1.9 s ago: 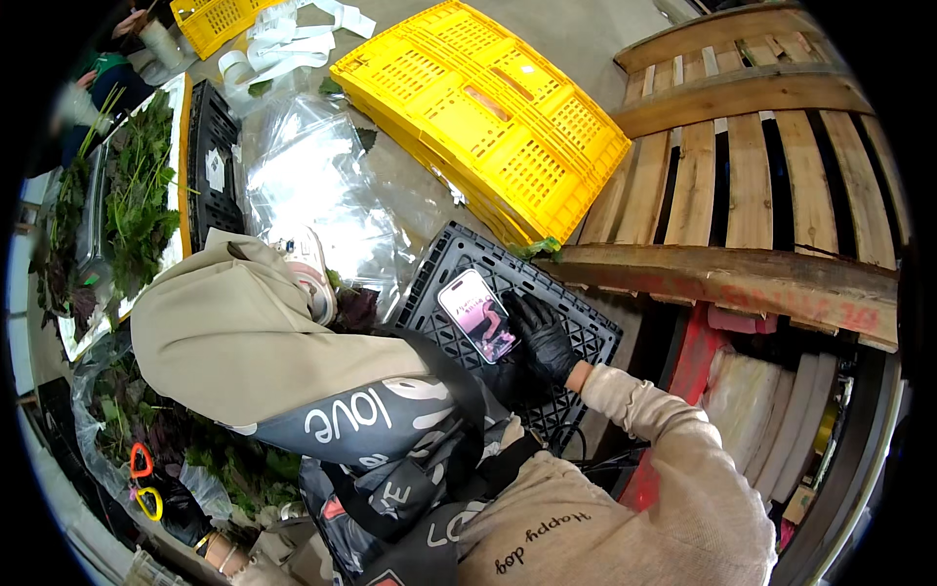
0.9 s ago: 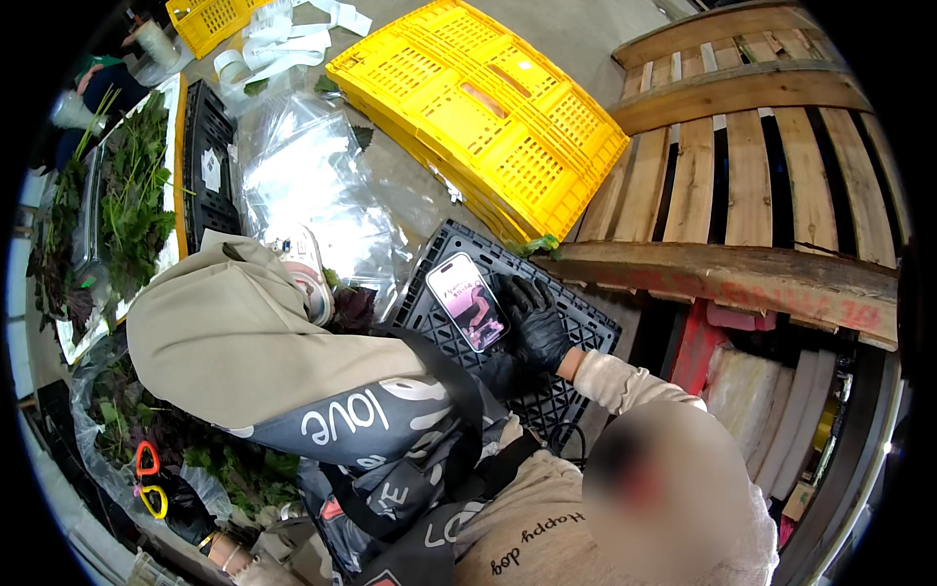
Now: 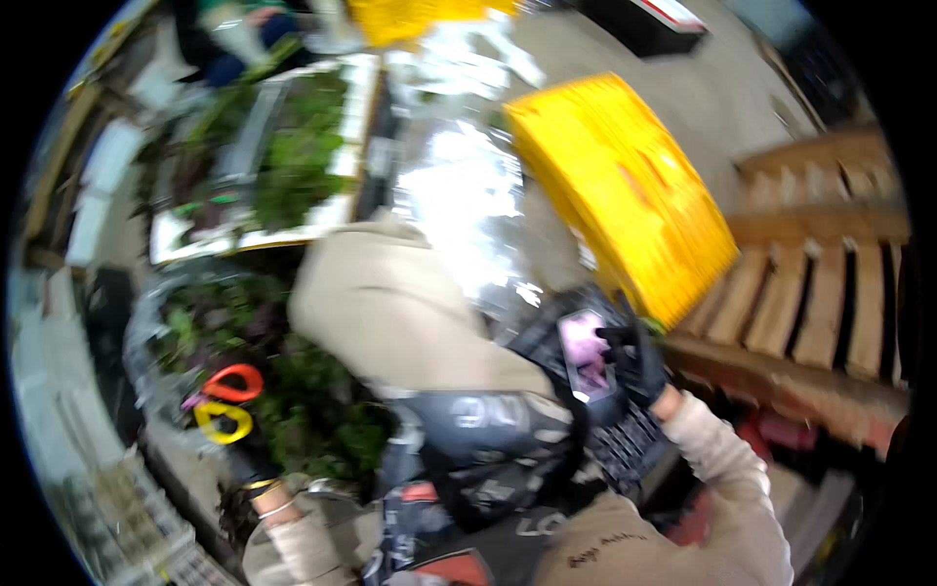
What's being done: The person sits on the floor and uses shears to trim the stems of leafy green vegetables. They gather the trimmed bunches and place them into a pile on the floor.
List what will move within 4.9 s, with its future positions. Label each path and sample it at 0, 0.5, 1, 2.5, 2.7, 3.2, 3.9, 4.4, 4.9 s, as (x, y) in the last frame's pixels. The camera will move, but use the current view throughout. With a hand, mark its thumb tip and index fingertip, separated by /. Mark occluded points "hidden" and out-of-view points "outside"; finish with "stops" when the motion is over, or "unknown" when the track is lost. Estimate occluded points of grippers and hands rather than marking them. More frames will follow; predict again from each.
shears with red and yellow handles: (217, 404) (244, 329) (224, 256) (188, 299) (190, 303) (168, 333) (219, 244) (230, 263) (237, 276)
large clear plastic bag: (190, 330) (190, 330) (176, 358) (284, 212) (288, 213) (248, 215) (177, 364) (179, 376) (172, 378)
left hand: (220, 423)/(220, 405) (261, 362)/(249, 342) (232, 359)/(232, 361) (501, 258)/(493, 251) (504, 260)/(496, 253) (276, 298)/(276, 289) (210, 364)/(207, 362) (178, 431)/(176, 430) (196, 400)/(192, 410)
right hand: (611, 345)/(617, 306) (260, 347)/(231, 306) (221, 255)/(226, 256) (310, 307)/(305, 293) (310, 309)/(306, 297) (250, 299)/(245, 290) (218, 263)/(220, 252) (228, 275)/(226, 262) (233, 285)/(234, 270)

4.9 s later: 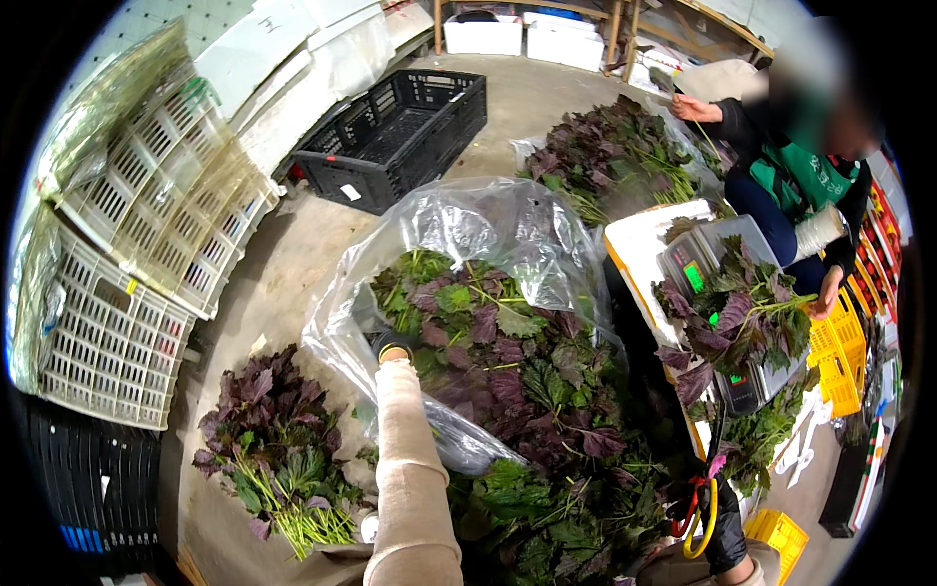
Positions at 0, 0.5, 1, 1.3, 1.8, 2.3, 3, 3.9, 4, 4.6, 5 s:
shears with red and yellow handles: (707, 491) (702, 495) (712, 486) (726, 476) (746, 482) (763, 492) (633, 498) (567, 469) (545, 477) (572, 482) (566, 495)
large clear plastic bag: (454, 300) (464, 301) (478, 288) (472, 325) stops
large loose bunch of purple and green leafy stems: (461, 322) (452, 342) (465, 340) (479, 243) (539, 414) (577, 234) (541, 393) (541, 393) (541, 393) (526, 388) (521, 393)
left hand: (407, 308)/(387, 300) (406, 324)/(391, 320) (413, 301)/(392, 299) (433, 265)/(415, 259) (443, 458)/(448, 445) (575, 429)/(608, 408) (533, 560)/(529, 541) (492, 546)/(497, 525) (512, 522)/(510, 502) (510, 481)/(534, 460) (511, 482)/(532, 464)
right hand: (700, 492)/(700, 462) (689, 510)/(696, 479) (699, 507)/(710, 465) (712, 491)/(722, 453) (734, 490)/(740, 461) (749, 502)/(755, 470) (620, 493)/(609, 495) (564, 468)/(562, 451) (543, 480)/(546, 457) (563, 481)/(557, 473) (559, 490)/(547, 492)

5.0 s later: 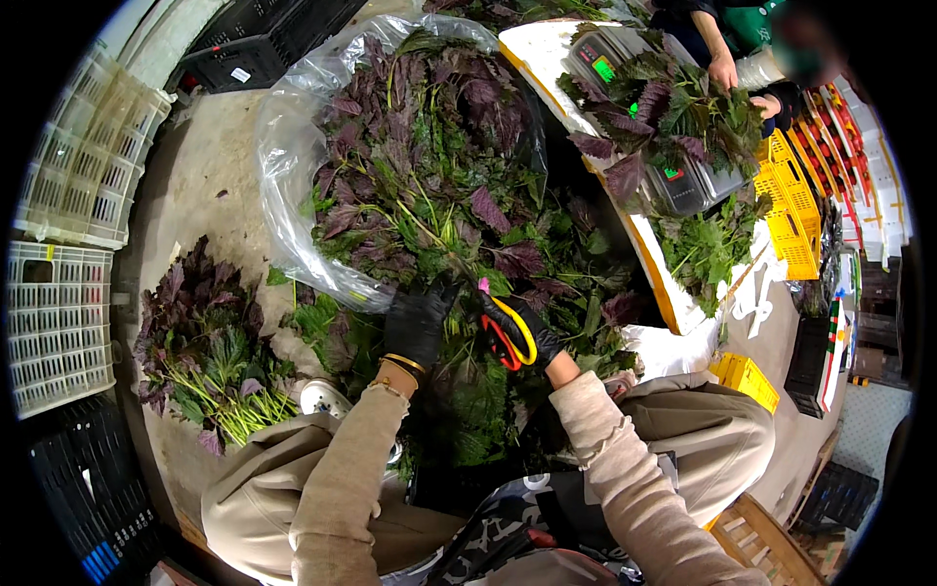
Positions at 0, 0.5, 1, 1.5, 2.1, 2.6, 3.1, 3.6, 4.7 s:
shears with red and yellow handles: (496, 311) (490, 305) (513, 293) (498, 288) (498, 288) (478, 307) (511, 301) (509, 296) (462, 319)
large loose bunch of purple and green leafy stems: (417, 190) (415, 193) (423, 189) (419, 178) (391, 179) (402, 194) (399, 205) stops
left hand: (433, 307)/(453, 283) (431, 305)/(450, 282) (439, 319)/(456, 279) (469, 308)/(465, 293) (427, 305)/(429, 301) (419, 322)/(422, 318) (401, 318)/(407, 314) (407, 337)/(410, 332) (415, 330)/(416, 328)
right hand: (486, 303)/(474, 310) (479, 300)/(474, 313) (512, 288)/(512, 269) (497, 293)/(507, 267) (498, 289)/(508, 266) (479, 310)/(481, 291) (484, 308)/(493, 297) (500, 297)/(498, 283) (436, 324)/(445, 332)

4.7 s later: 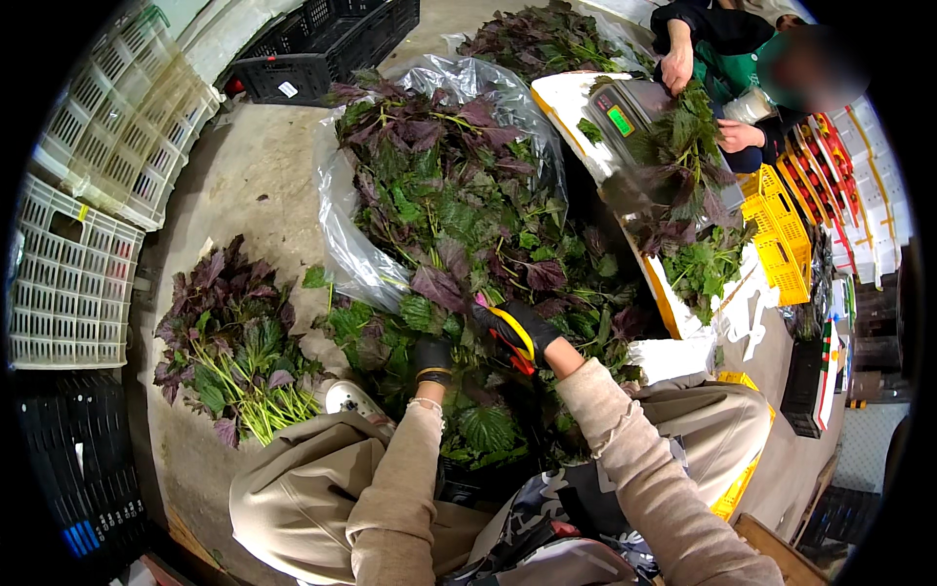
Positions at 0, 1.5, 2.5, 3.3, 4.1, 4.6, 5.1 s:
shears with red and yellow handles: (496, 319) (529, 328) (576, 218) (539, 198) (815, 253) (766, 247) (509, 285)
large loose bunch of purple and green leafy stems: (447, 220) (446, 233) (433, 226) (432, 208) (453, 218) (471, 212) (471, 212)
left hand: (443, 338)/(443, 337) (425, 352)/(418, 346) (453, 342)/(436, 326) (499, 321)/(485, 298) (537, 302)/(537, 279) (494, 401)/(499, 389) (478, 362)/(488, 325)
right hand: (475, 321)/(479, 331) (531, 316)/(533, 303) (581, 207)/(589, 191) (545, 190)/(552, 181) (797, 241)/(799, 220) (758, 247)/(758, 240) (514, 274)/(520, 279)

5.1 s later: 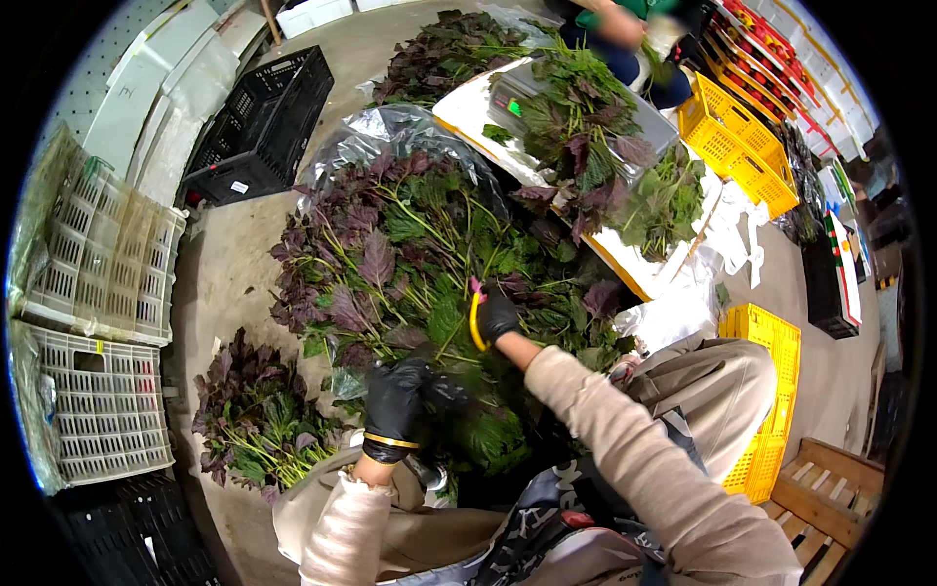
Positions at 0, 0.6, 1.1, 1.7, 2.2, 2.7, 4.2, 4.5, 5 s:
shears with red and yellow handles: (476, 303) (552, 305) (531, 378) (584, 372) (537, 383) (532, 297) (479, 322) (462, 369) (512, 391)
small bunch of long leafy stems: hidden hidden (398, 280) (335, 300) (385, 317) (287, 356) (342, 317) (353, 298) (357, 309)
left hand: (427, 390)/(428, 356) (443, 357)/(453, 343) (443, 304)/(455, 284) (358, 297)/(355, 275) (420, 321)/(422, 302) (315, 325)/(324, 332) (374, 306)/(389, 302) (403, 307)/(416, 306) (388, 313)/(403, 308)
right hand: (475, 292)/(485, 294) (556, 303)/(559, 293) (518, 377)/(514, 348) (560, 388)/(553, 357) (517, 381)/(500, 388) (527, 298)/(530, 295) (470, 311)/(468, 280) (471, 361)/(457, 330) (500, 392)/(494, 372)

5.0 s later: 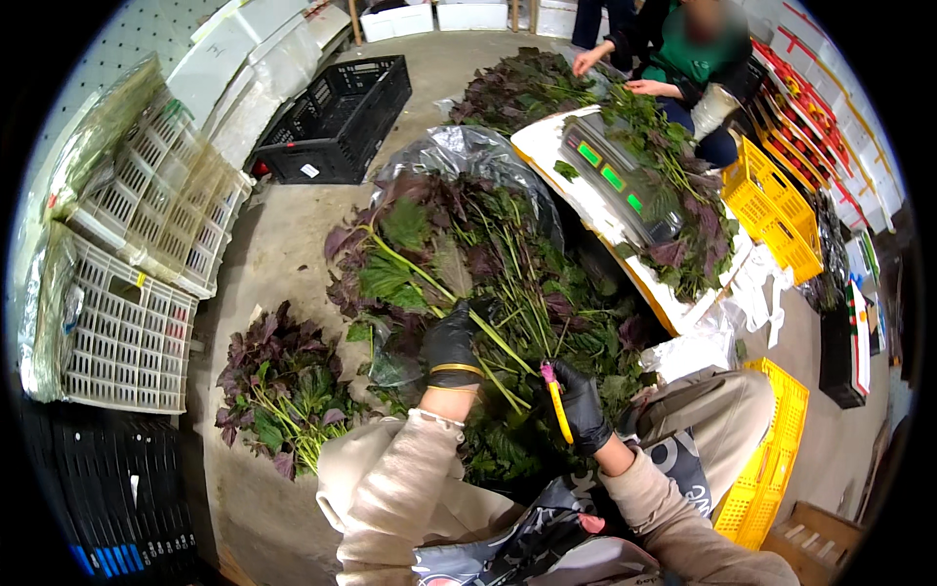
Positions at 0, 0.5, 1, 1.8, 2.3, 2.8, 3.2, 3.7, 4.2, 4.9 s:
shears with red and yellow handles: (553, 388) (586, 428) (543, 435) (534, 335) (592, 304) (541, 386) (560, 373) (592, 321) (564, 416) (573, 321)
small bunch of long leafy stems: (432, 293) (371, 295) (412, 305) (406, 317) (406, 312) (406, 287) (413, 285) (421, 285) (377, 303) (346, 291)
left hand: (459, 301)/(472, 301) (385, 291)/(403, 284) (443, 322)/(458, 321) (420, 304)/(432, 305) (435, 301)/(451, 297) (452, 308)/(468, 293) (463, 303)/(478, 307) (467, 312)/(475, 319) (431, 303)/(443, 304) (407, 304)/(416, 293)
right hand: (543, 388)/(540, 369) (565, 436)/(567, 410) (543, 430)/(521, 423) (540, 331)/(540, 329) (569, 312)/(573, 292) (542, 376)/(542, 349) (541, 376)/(537, 352) (570, 339)/(568, 321) (557, 435)/(545, 410) (562, 330)/(564, 321)

